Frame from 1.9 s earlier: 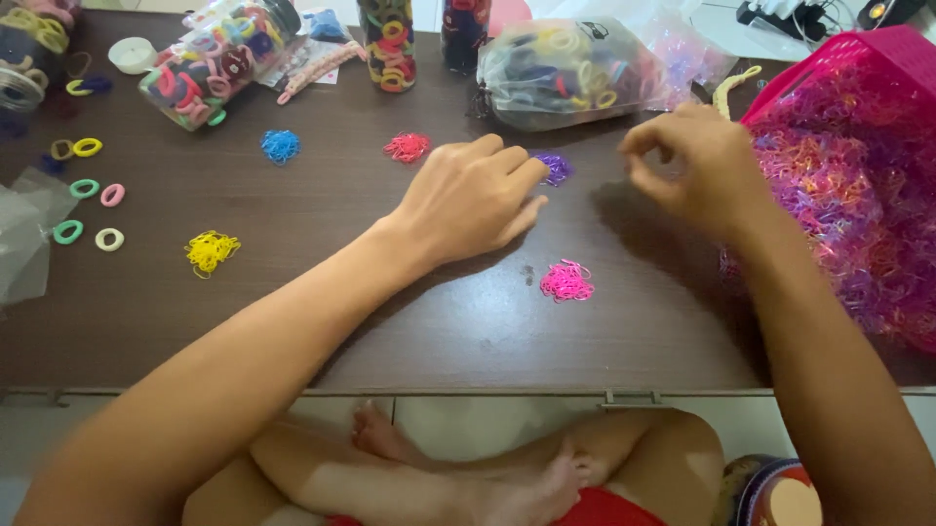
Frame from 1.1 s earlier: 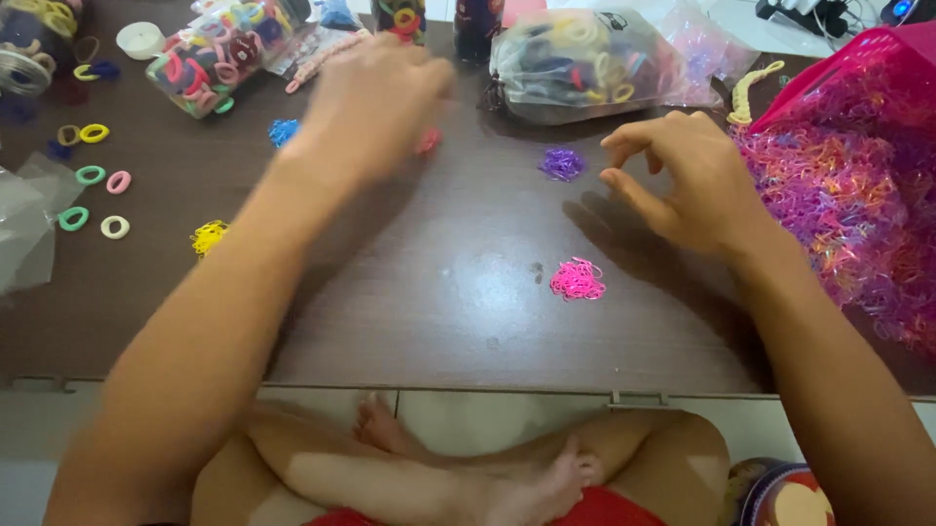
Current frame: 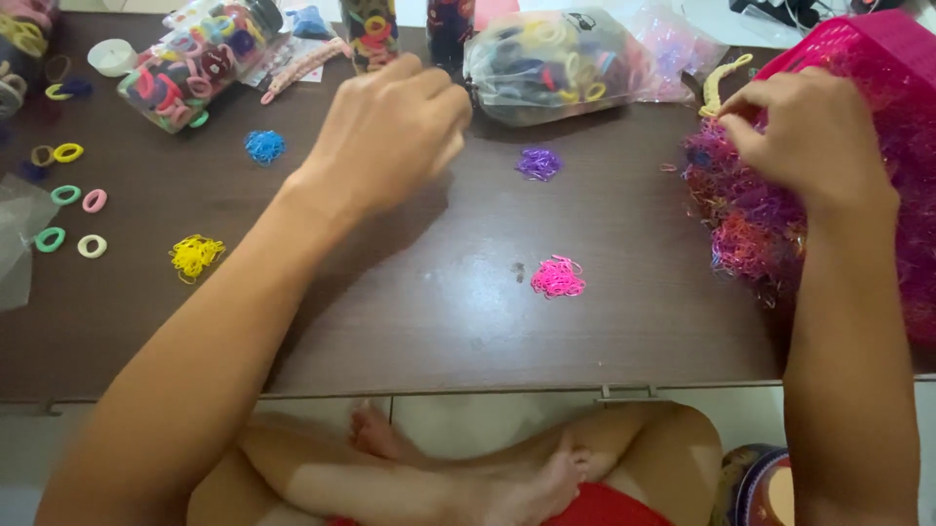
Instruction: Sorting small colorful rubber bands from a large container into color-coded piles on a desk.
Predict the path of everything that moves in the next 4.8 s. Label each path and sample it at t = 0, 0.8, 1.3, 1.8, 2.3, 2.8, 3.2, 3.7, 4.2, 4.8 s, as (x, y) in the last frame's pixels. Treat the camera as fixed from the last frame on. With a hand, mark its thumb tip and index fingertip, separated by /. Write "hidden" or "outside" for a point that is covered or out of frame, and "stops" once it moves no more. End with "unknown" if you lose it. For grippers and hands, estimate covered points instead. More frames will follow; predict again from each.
small purple rubber band: hidden hidden (688, 169) (565, 162) hidden hidden hidden hidden hidden hidden
left hand: (452, 116)/(444, 113) (472, 142)/(464, 144) (475, 148)/(465, 149) (542, 215)/(527, 200) (525, 207)/(512, 209) (524, 213)/(506, 214) stops
right hand: (739, 117)/(741, 103) (703, 184)/(706, 176) (697, 173)/(695, 164) (568, 162)/(572, 159) (600, 152)/(593, 143) (746, 125)/(741, 113) (772, 127)/(748, 121) (784, 156)/(761, 144) (781, 177)/(765, 164) (758, 166)/(761, 148)

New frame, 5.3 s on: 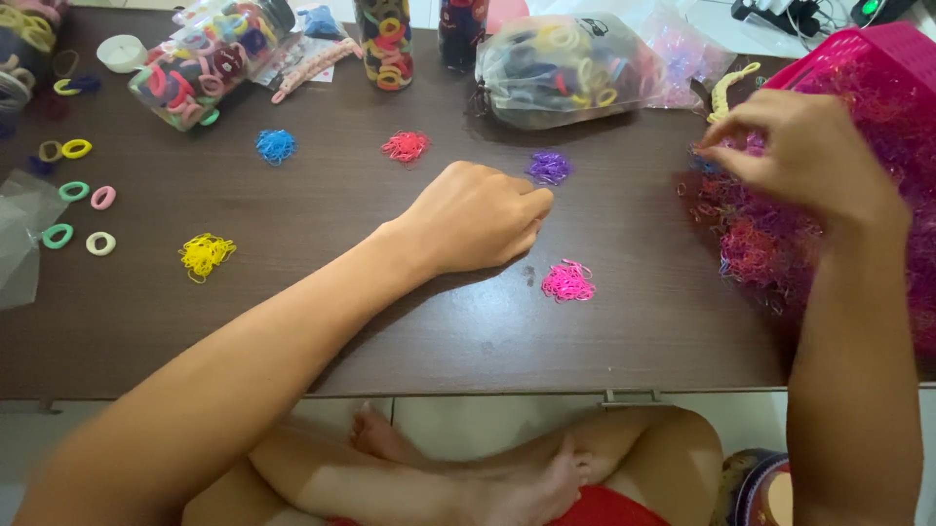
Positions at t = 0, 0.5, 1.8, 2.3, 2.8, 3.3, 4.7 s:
small yellow rubber band: (696, 149) (564, 203) hidden hidden hidden hidden hidden
small pink rubber band: hidden hidden hidden hidden hidden (654, 197) (584, 276)
left hand: (529, 215)/(512, 214) (558, 200)/(542, 193) (223, 247)/(204, 221) (225, 249)/(213, 229) (466, 239)/(454, 228) (549, 233)/(550, 226) (592, 310)/(584, 297)
right hand: (718, 154)/(712, 145) (574, 203)/(577, 197) (612, 175)/(616, 156) (654, 143)/(660, 133) (711, 176)/(692, 160) (668, 206)/(668, 192) (628, 207)/(625, 191)

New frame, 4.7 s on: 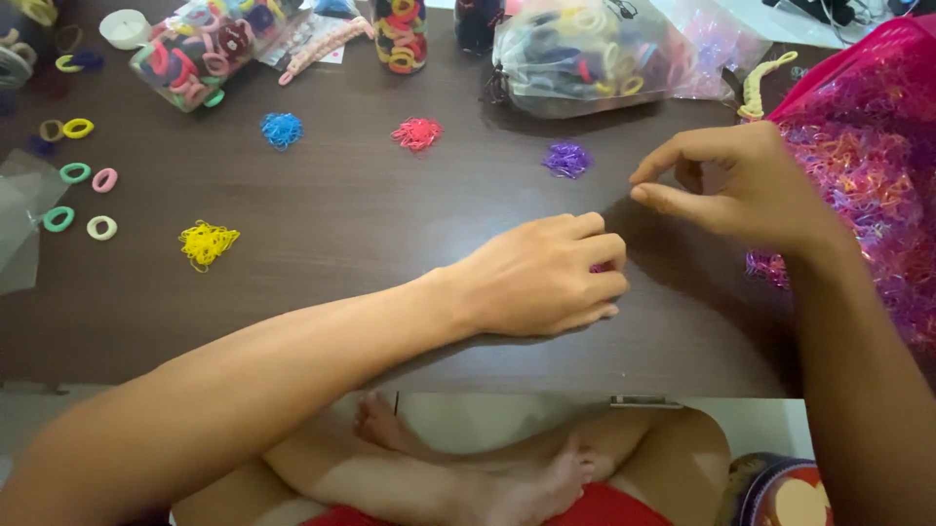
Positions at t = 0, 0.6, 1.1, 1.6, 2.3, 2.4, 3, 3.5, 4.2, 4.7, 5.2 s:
small blue rubber band: hidden hidden hidden (677, 162) (574, 185) (523, 174) (266, 119) hidden hidden hidden hidden
left hand: (606, 304)/(599, 291) (581, 215)/(582, 208) (567, 214)/(572, 210) (574, 202)/(571, 194) (566, 182)/(560, 172) (524, 156)/(526, 148) (229, 133)/(241, 97) (342, 11)/(319, 0) (521, 157)/(506, 164) (514, 175)/(501, 180) (509, 181)/(497, 182)
right hand: (647, 197)/(645, 180) (755, 146)/(739, 131) (724, 160)/(736, 151) (689, 154)/(699, 146) (585, 185)/(585, 169) (585, 184)/(586, 164) (614, 171)/(612, 142) (705, 111)/(696, 107) (749, 132)/(734, 115) (720, 151)/(737, 125) (724, 147)/(738, 123)

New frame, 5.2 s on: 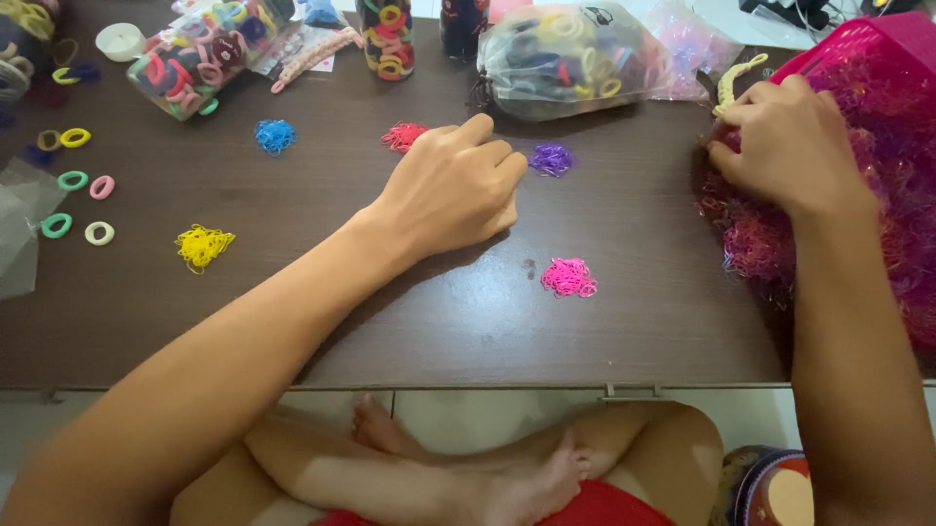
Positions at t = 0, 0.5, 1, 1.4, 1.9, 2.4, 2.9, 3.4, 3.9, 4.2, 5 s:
small red rubber band: hidden hidden (662, 142) (635, 135) (555, 178) (472, 153) (403, 131) hidden hidden hidden hidden
left hand: (502, 183)/(490, 184) (501, 182)/(491, 183) (524, 210)/(506, 201) (538, 218)/(515, 196) (548, 196)/(545, 177) (481, 113)/(479, 113) (382, 115)/(392, 114) (434, 101)/(433, 96) (504, 218)/(493, 213) (495, 213)/(489, 210) (494, 218)/(487, 217)
right hand: (710, 148)/(723, 125) (698, 137)/(697, 127) (676, 152)/(676, 139) (644, 144)/(641, 133) (560, 173)/(563, 177) (568, 175)/(575, 154) (583, 169)/(592, 148) (736, 87)/(733, 80) (747, 120)/(732, 111) (709, 107)/(731, 104) (689, 118)/(686, 115)

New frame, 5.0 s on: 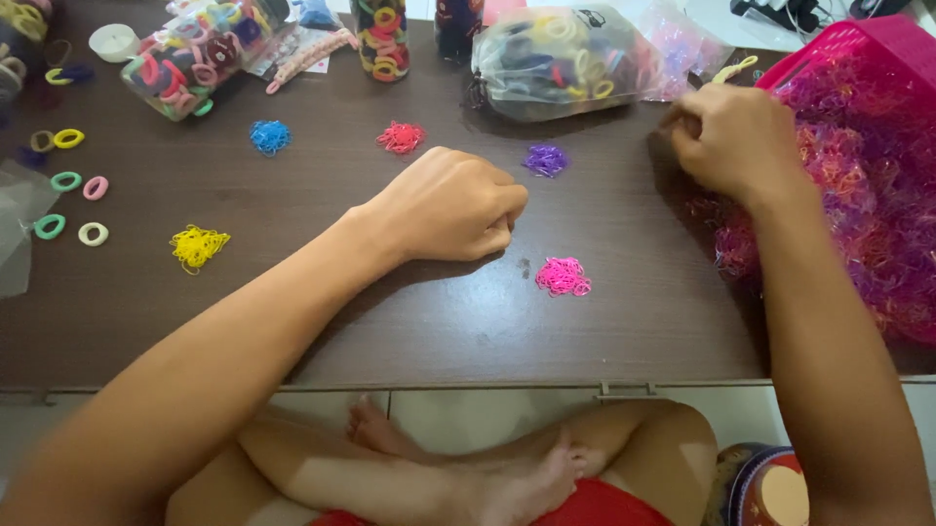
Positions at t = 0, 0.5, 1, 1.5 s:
small purple rubber band: hidden (659, 132) (582, 140) (589, 173)
right hand: (687, 121)/(683, 118) (663, 129)/(682, 119) (592, 139)/(594, 134) (599, 166)/(598, 158)

